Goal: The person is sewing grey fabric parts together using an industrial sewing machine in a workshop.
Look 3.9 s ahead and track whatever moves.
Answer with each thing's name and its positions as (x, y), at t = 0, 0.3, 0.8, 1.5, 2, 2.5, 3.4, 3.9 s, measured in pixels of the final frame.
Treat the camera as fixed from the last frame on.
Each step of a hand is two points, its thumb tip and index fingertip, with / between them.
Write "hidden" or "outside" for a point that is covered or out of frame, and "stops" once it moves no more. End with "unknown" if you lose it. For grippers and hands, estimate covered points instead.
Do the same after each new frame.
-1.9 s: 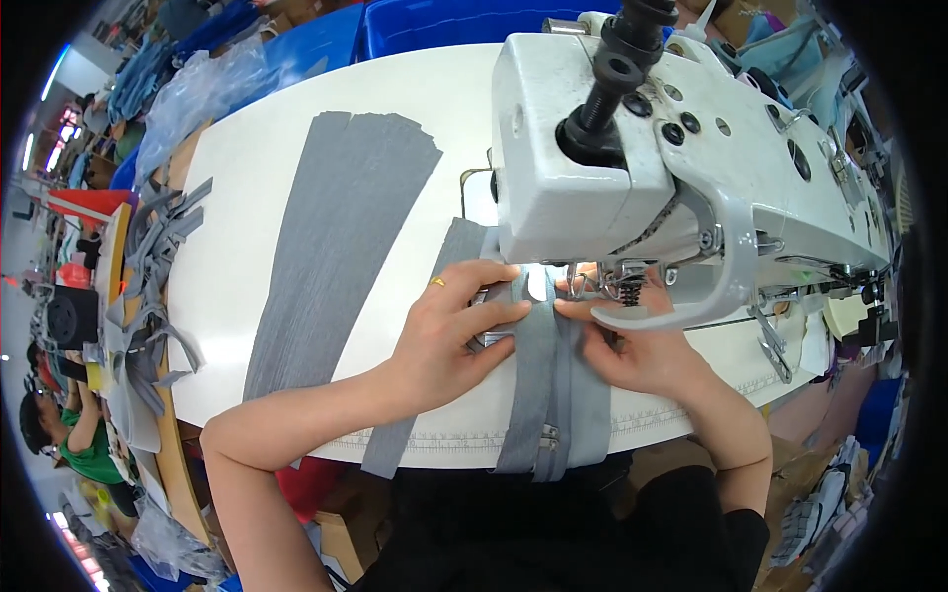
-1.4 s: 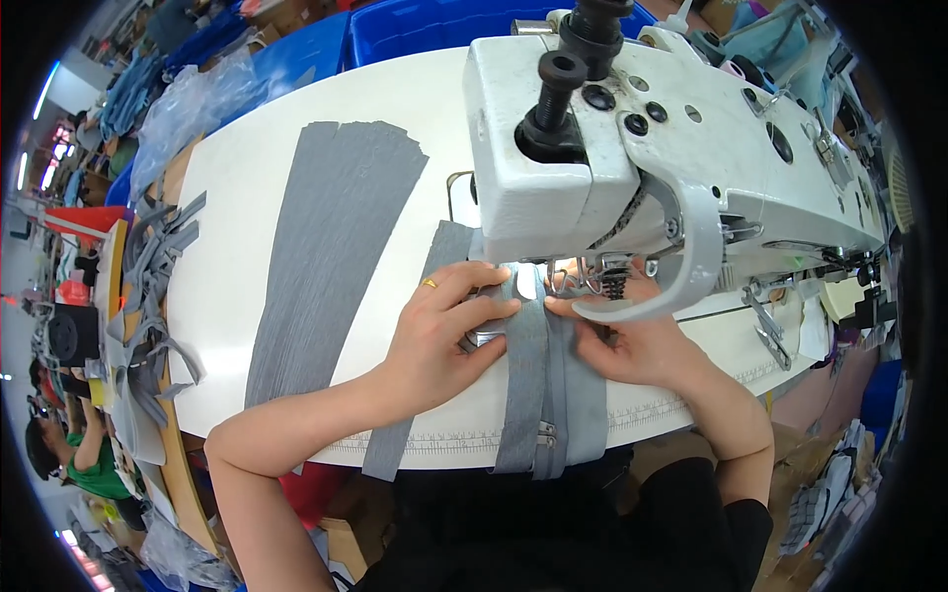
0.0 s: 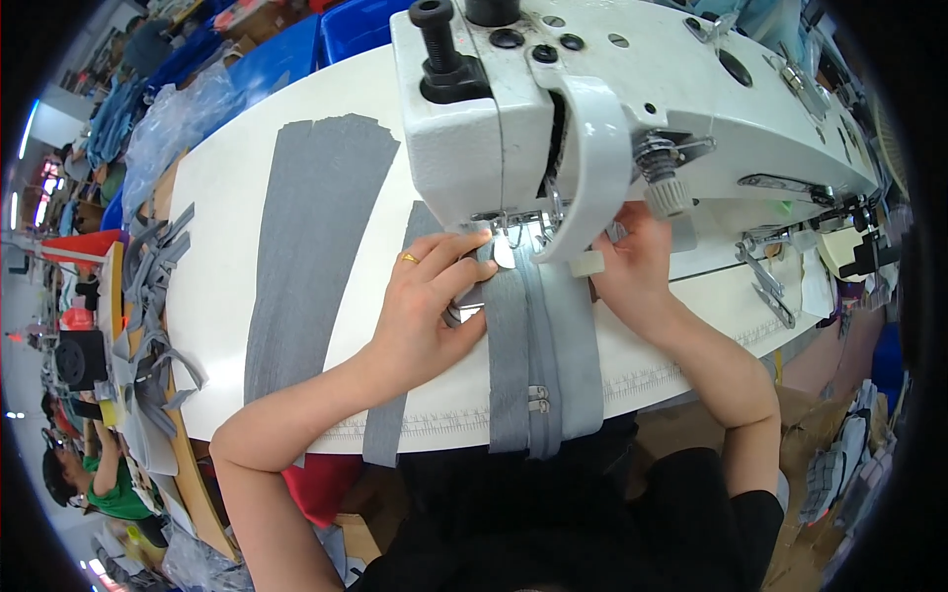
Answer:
grey fabric panel with zipper: (542, 343) (541, 345) (541, 351) (541, 351) (543, 355) (543, 375) (538, 368) (534, 373)
left hand: (473, 312)/(486, 277) (473, 309)/(484, 276) (473, 313)/(484, 274) (473, 308)/(484, 271) (478, 349)/(491, 310) (481, 376)/(494, 389) (496, 448)/(503, 439) (479, 468)/(495, 457)
right hand: (573, 214)/(579, 196) (573, 214)/(578, 205) (546, 285)/(562, 275) (544, 285)/(556, 269) (562, 447)/(582, 446) (557, 448)/(557, 452) (560, 455)/(562, 446) (549, 458)/(552, 453)

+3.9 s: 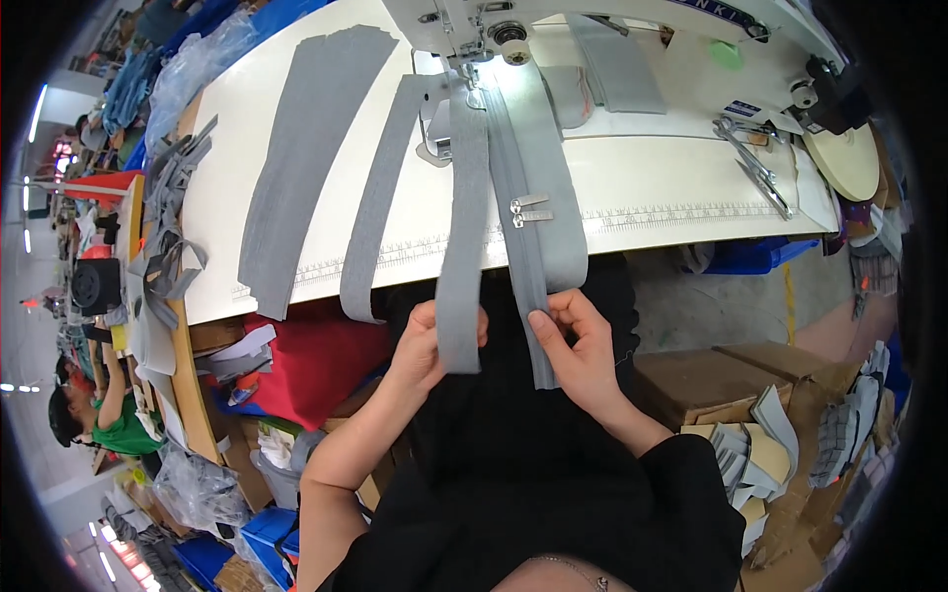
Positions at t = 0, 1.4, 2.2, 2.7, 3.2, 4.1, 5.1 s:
left hand: (459, 324)/(476, 316) (536, 326)/(529, 333) (447, 224)/(449, 212) (461, 141)/(472, 126) (463, 155)/(472, 138) (473, 163)/(491, 137) (465, 155)/(482, 119)
right hand: (532, 318)/(537, 316) (550, 383)/(539, 369) (545, 386)/(536, 373) (539, 387)/(529, 376) (537, 390)/(522, 377) (532, 392)/(515, 377) (520, 369)/(506, 354)

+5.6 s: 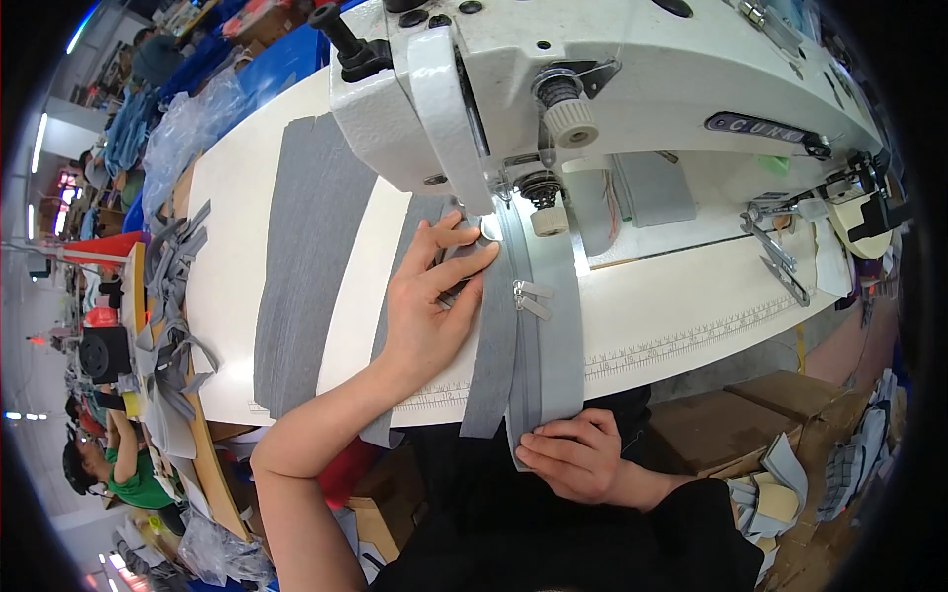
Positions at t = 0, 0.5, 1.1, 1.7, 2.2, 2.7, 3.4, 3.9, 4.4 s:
grey fabric panel with zipper: (530, 318) (531, 304) (532, 295) (536, 296) (537, 293) (526, 282) (527, 284) (535, 285) (530, 278)
left hand: (475, 278)/(495, 253) (478, 285)/(504, 254) (484, 295)/(519, 278) (482, 307)/(523, 284) (481, 308)/(513, 274) (468, 272)/(476, 258) (468, 273)/(480, 260) (483, 280)/(490, 260) (483, 280)/(498, 250)
right hand: (530, 461)/(523, 452) (519, 443)/(514, 429) (514, 436)/(514, 418) (552, 255)/(565, 233) (557, 229)/(555, 186) (552, 428)/(546, 419) (552, 425)/(541, 424) (559, 427)/(547, 419) (552, 418)/(540, 405)

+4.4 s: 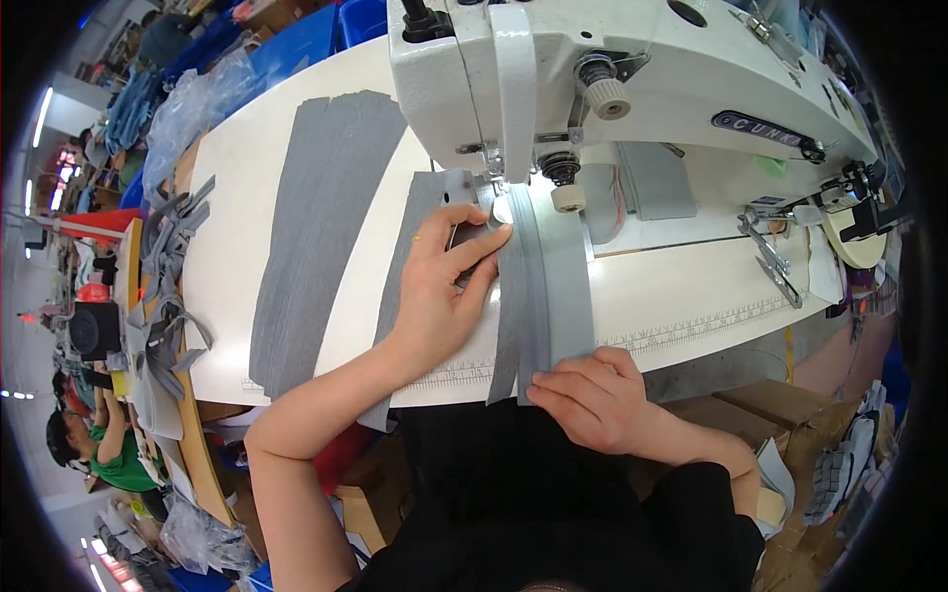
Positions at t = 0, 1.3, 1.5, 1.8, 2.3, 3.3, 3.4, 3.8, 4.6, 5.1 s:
grey fabric panel with zipper: (536, 263) (524, 215) (522, 201) (492, 172) (457, 140) (476, 288) (481, 296) (512, 310) (503, 308) (502, 308)
stack of grey strips with white backing: (315, 234) (315, 234) (315, 234) (315, 234) (315, 234) (319, 276) (322, 278) (307, 265) (304, 247) (307, 245)
left hand: (490, 263)/(506, 234) (499, 266)/(507, 236) (499, 266)/(499, 235) (500, 266)/(493, 241) (458, 139)/(448, 122) (461, 333)/(476, 301) (461, 320)/(475, 295) (427, 213)/(445, 224) (429, 188)/(426, 186) (437, 190)/(427, 173)
right hand: (552, 403)/(541, 390) (564, 301)/(539, 280) (565, 300)/(538, 282) (571, 299)/(546, 280) (578, 296)/(557, 282) (502, 409)/(495, 386) (509, 421)/(501, 400) (569, 454)/(557, 437) stops

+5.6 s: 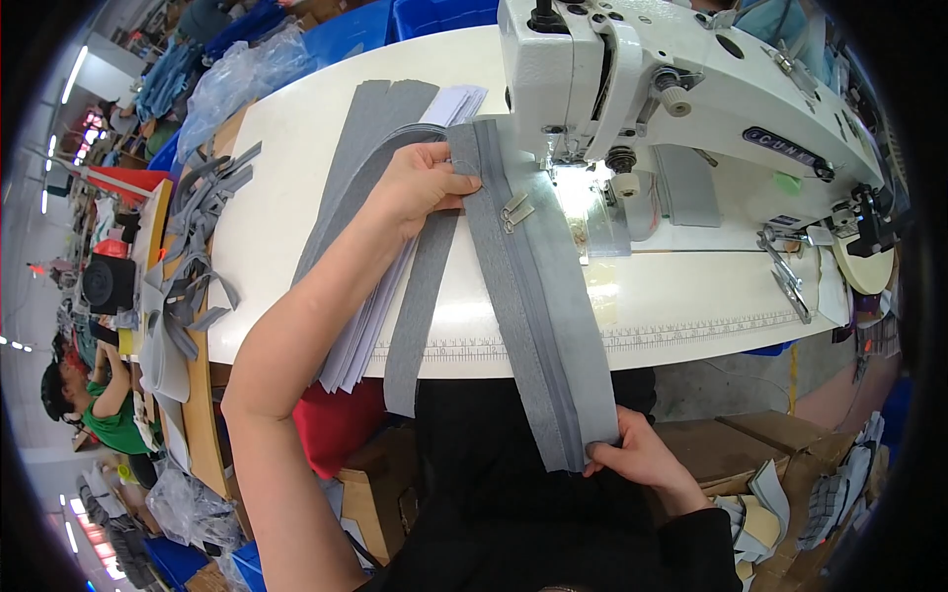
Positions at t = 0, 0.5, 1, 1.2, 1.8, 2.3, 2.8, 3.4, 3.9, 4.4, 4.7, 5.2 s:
grey fabric panel with zipper: (541, 296) (543, 299) (540, 293) (537, 287) (410, 155) (470, 73) hidden hidden hidden hidden hidden hidden
stack of grey strips with white backing: (363, 215) (365, 214) (364, 214) (360, 213) (354, 248) (393, 231) stops
wide light grey fabric strip: hidden hidden hidden hidden hidden (686, 183) (715, 196) (642, 315) (623, 354) (631, 331) (620, 339) (539, 396)
grey zipper tape: hidden hidden hidden hidden hidden hidden hidden hidden hidden (194, 264) (179, 257) (401, 358)
left hand: (479, 181)/(483, 162) (494, 199)/(489, 181) (493, 181)/(494, 171) (483, 162)/(482, 165) (428, 9)/(432, 9) (434, 123)/(418, 86) (499, 169)/(504, 168) (645, 286)/(633, 274) (614, 356)/(640, 311) (222, 261)/(223, 243) (182, 250)/(183, 245) (520, 349)/(515, 304)
right hand: (589, 450)/(576, 427) (587, 450)/(573, 425) (588, 449)/(573, 422) (588, 448)/(573, 421) (574, 439)/(567, 417) (700, 219)/(703, 207) (716, 208)/(726, 204) (576, 465)/(576, 450) (667, 318)/(682, 250) (657, 288)/(658, 282) (644, 302)/(648, 307) (561, 404)/(580, 395)

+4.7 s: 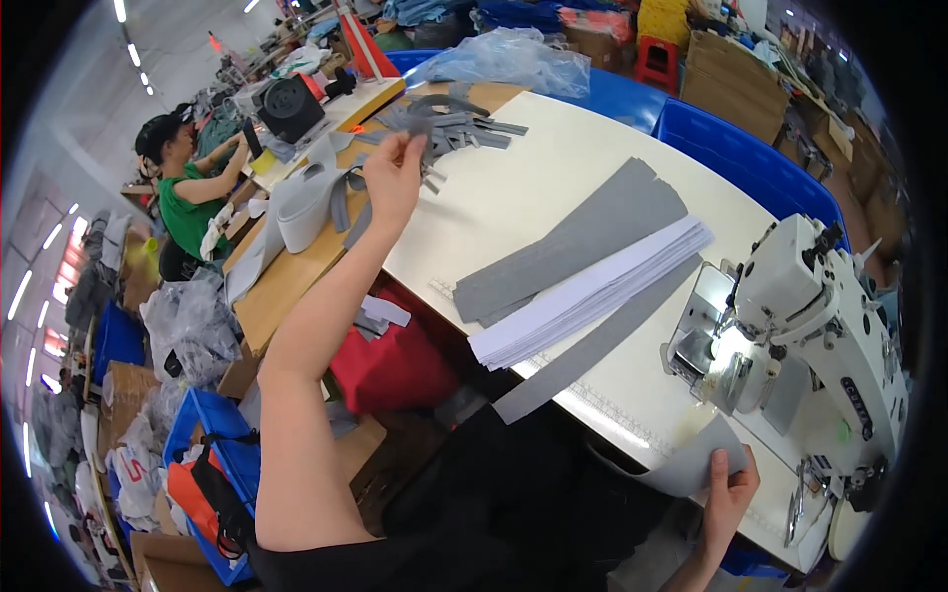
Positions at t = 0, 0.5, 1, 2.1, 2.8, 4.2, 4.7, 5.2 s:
narrow dark grey fabric strip: (600, 339) (600, 339) (600, 339) (600, 339) (600, 339) (600, 339) (600, 339) (610, 310)
wide light grey fabric strip: (684, 468) (638, 464) (655, 502) (677, 480) (694, 472) (680, 457) (682, 457) (694, 440)
grey zipper tape: (415, 151) (575, 376) (640, 425) (667, 470) (679, 456) (672, 421) (674, 422) (687, 407)
left hand: (421, 148)/(424, 145) (654, 424)/(672, 393) (627, 435)/(615, 406) (665, 465)/(671, 451) (688, 435)/(697, 426) (676, 380)/(694, 365) (675, 383)/(692, 371) (610, 320)/(613, 305)
right hand: (715, 452)/(712, 459) (643, 480)/(657, 482) (678, 500)/(677, 510) (688, 478)/(694, 467) (706, 443)/(716, 440) (714, 344)/(718, 354) (713, 345)/(719, 348) (719, 373)/(742, 380)

